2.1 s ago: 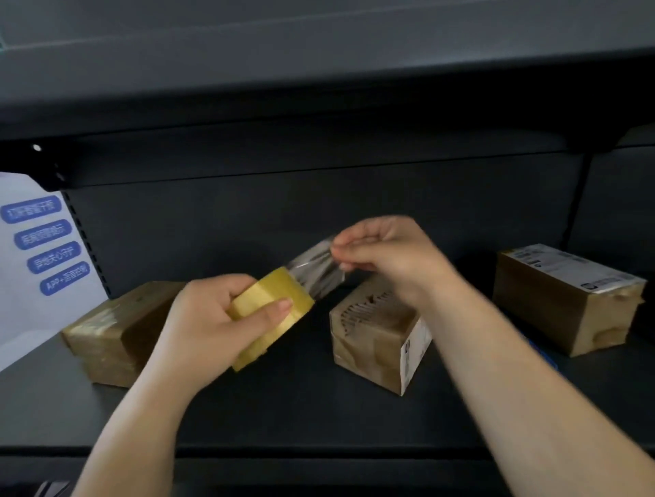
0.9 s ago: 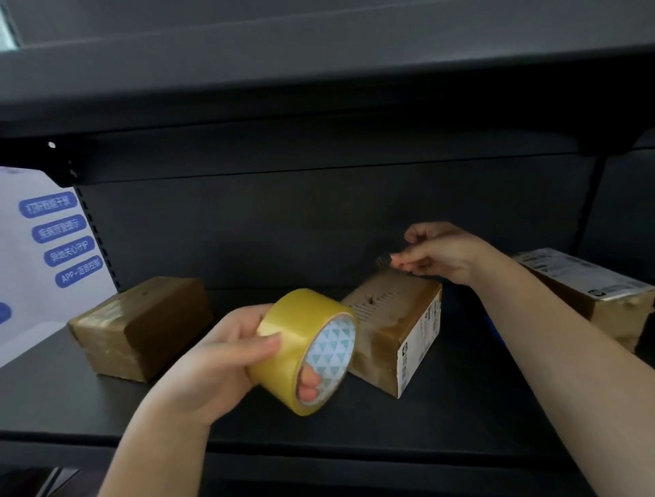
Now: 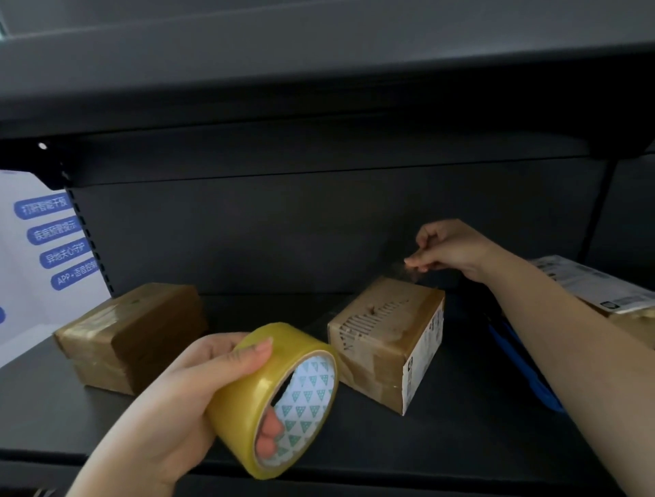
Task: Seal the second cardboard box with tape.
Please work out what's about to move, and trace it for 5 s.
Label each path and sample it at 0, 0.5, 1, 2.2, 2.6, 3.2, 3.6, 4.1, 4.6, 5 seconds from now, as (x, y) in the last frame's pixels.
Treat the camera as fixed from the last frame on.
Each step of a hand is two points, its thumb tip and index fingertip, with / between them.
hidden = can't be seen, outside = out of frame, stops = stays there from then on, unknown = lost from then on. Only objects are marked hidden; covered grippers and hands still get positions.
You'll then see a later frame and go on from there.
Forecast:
yellow tape roll: (274, 400) (270, 424) (264, 420) (251, 423) (246, 407) (276, 296) (255, 329) (306, 314) (340, 310) (352, 306)
cardboard box with white label and black print: (388, 342) (388, 342) (388, 342) (388, 342) (369, 348) (386, 314) (391, 307) (412, 293) (419, 295) (423, 298)
left hand: (275, 405)/(297, 386) (283, 392)/(302, 405) (262, 395)/(279, 395) (245, 409)/(269, 392) (227, 396)/(258, 385) (278, 269)/(280, 273) (262, 291)/(260, 300) (315, 281)/(312, 288) (352, 280)/(350, 288) (363, 277)/(363, 289)
right hand: (405, 266)/(417, 251) (400, 279)/(409, 268) (409, 287)/(411, 282) (378, 295)/(386, 276) (353, 389)/(344, 295) (359, 308)/(381, 261) (362, 298)/(384, 263) (407, 259)/(411, 279) (431, 248)/(425, 210) (402, 285)/(412, 240)

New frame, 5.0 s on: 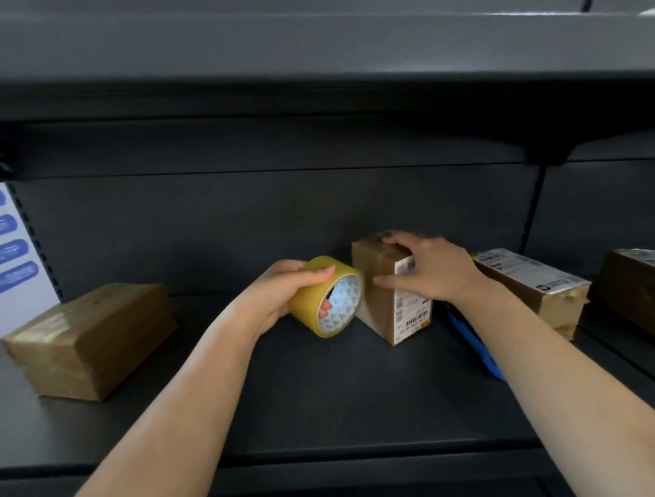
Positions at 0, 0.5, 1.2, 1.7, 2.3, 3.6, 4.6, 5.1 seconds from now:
yellow tape roll: (327, 296) (302, 317) (309, 349) (318, 343) (312, 341) (307, 320) (261, 353) (300, 341)
cardboard box with white label and black print: (391, 288) (390, 287) (397, 289) (406, 289) (392, 314) (382, 310) (394, 293) (409, 286)
left hand: (338, 269)/(338, 280) (320, 281)/(320, 294) (329, 308)/(326, 324) (358, 310)/(338, 327) (353, 312)/(331, 326) (317, 298)/(308, 298) (286, 303)/(273, 324) (331, 298)/(312, 315)
right hand: (372, 277)/(381, 235) (385, 255)/(392, 234) (415, 237)/(418, 257) (437, 240)/(439, 262) (447, 270)/(444, 249) (358, 297)/(380, 274) (383, 254)/(398, 281) (415, 237)/(415, 273)

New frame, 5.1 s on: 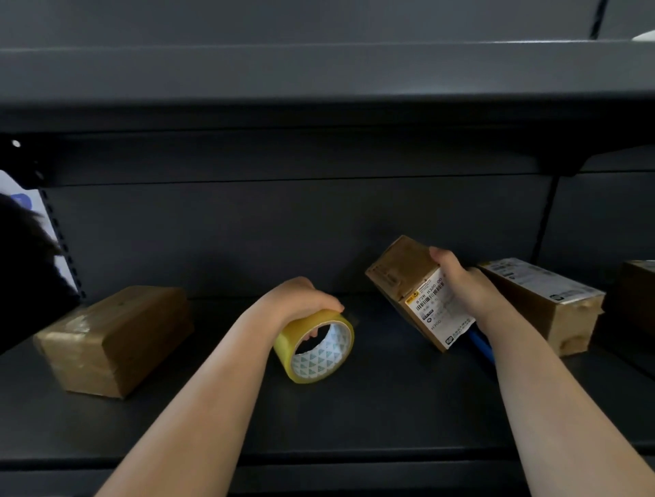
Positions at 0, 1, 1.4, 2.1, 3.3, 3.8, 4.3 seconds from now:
yellow tape roll: (314, 345) (320, 335) (305, 319) (298, 323) (309, 344) (311, 343) (280, 345)
cardboard box with white label and black print: (422, 293) (425, 292) (408, 301) (404, 312) (424, 304) (400, 333) (388, 335)
left hand: (345, 304)/(326, 320) (349, 293)/(331, 312) (329, 268)/(310, 291) (289, 309)/(300, 317) (336, 315)/(326, 328) (345, 320)/(333, 317) (309, 319)/(292, 333)
right hand: (427, 245)/(427, 281) (385, 309)/(388, 266) (375, 276)/(379, 256) (378, 283)/(379, 253) (446, 248)/(438, 257) (450, 298)/(421, 258) (385, 299)/(391, 304)

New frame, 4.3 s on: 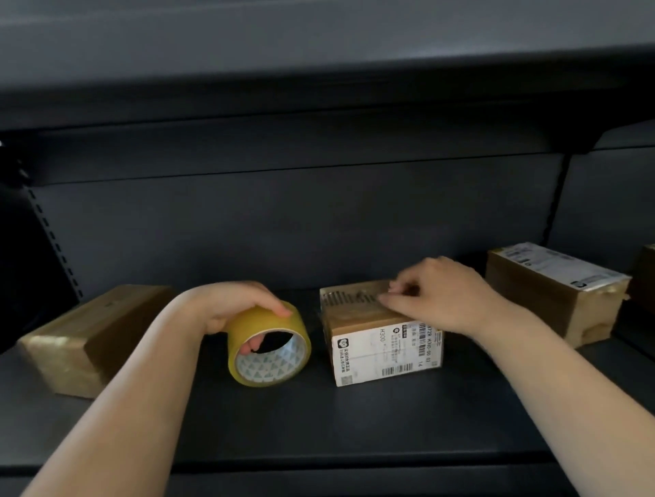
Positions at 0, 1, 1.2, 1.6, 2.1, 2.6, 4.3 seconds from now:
yellow tape roll: (268, 344) (303, 362) (318, 368) (318, 367) (317, 368) (318, 369) (312, 376)
cardboard box with white label and black print: (382, 332) (386, 317) (383, 312) (386, 310) (386, 310) (386, 310) (367, 315)
blue utility knife: hidden hidden hidden (496, 345) (504, 328) (400, 327) (560, 372)
left hand: (299, 317)/(282, 331) (338, 318)/(355, 305) (346, 318)/(368, 296) (345, 317)/(370, 292) (346, 318)/(371, 290) (343, 322)/(370, 294) (341, 328)/(351, 292)
right hand: (378, 294)/(386, 299) (377, 277)/(391, 271) (379, 270)/(395, 267) (462, 318)/(502, 343) (487, 332)/(481, 287) (398, 320)/(364, 275) (335, 308)/(343, 272)

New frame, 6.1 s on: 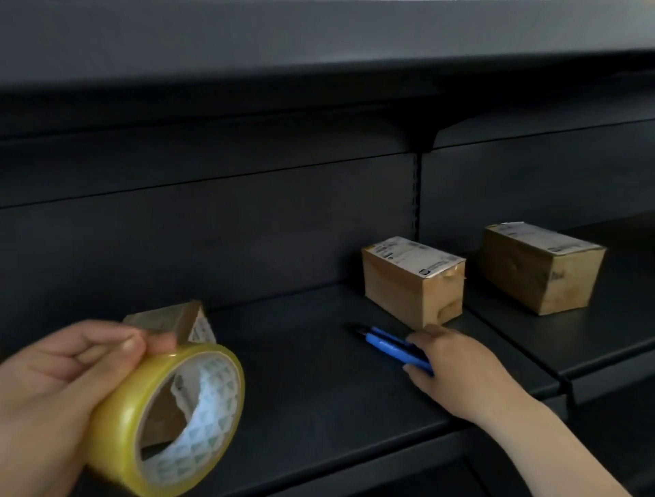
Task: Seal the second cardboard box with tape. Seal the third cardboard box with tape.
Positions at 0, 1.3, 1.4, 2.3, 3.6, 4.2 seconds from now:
yellow tape roll: (166, 420) (321, 352) (324, 354) (334, 360) (319, 355) (317, 352)
blue utility knife: (401, 349) (559, 316) stops
brown cardboard box with white label and dented end: (413, 283) (423, 282) (423, 282) (451, 309) (443, 305) (440, 304)
left hand: (130, 359)/(136, 343) (314, 326)/(328, 317) (316, 328)/(333, 307) (329, 347)/(346, 308) (326, 344)/(331, 304) (307, 322)/(327, 308)
right hand: (391, 357)/(392, 322) (404, 283)/(413, 242) (424, 257)/(423, 246) (433, 330)/(440, 253) (430, 326)/(409, 250) (441, 277)/(435, 284)

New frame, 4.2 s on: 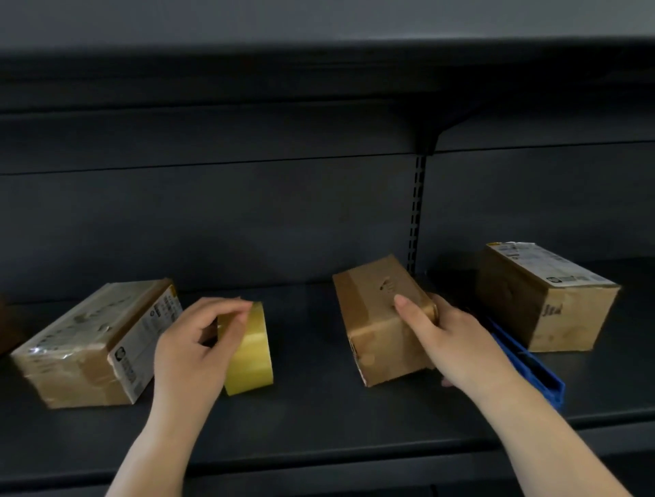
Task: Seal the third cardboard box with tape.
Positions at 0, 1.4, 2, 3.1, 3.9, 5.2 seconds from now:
yellow tape roll: (246, 348) (299, 422) (309, 361) (357, 386) (352, 365) (340, 364)
brown cardboard box with white label and dented end: (387, 321) (368, 319) stops
left hand: (248, 317)/(261, 306) (289, 330)/(288, 268) (308, 367)/(318, 349) (364, 335)/(381, 343) (373, 336)/(379, 327) (355, 324)/(366, 328)
right hand: (393, 293)/(401, 299) (298, 334)/(300, 345) (347, 286)/(349, 302) (362, 248)/(370, 253) (363, 250)/(371, 251) (366, 261)/(374, 251)

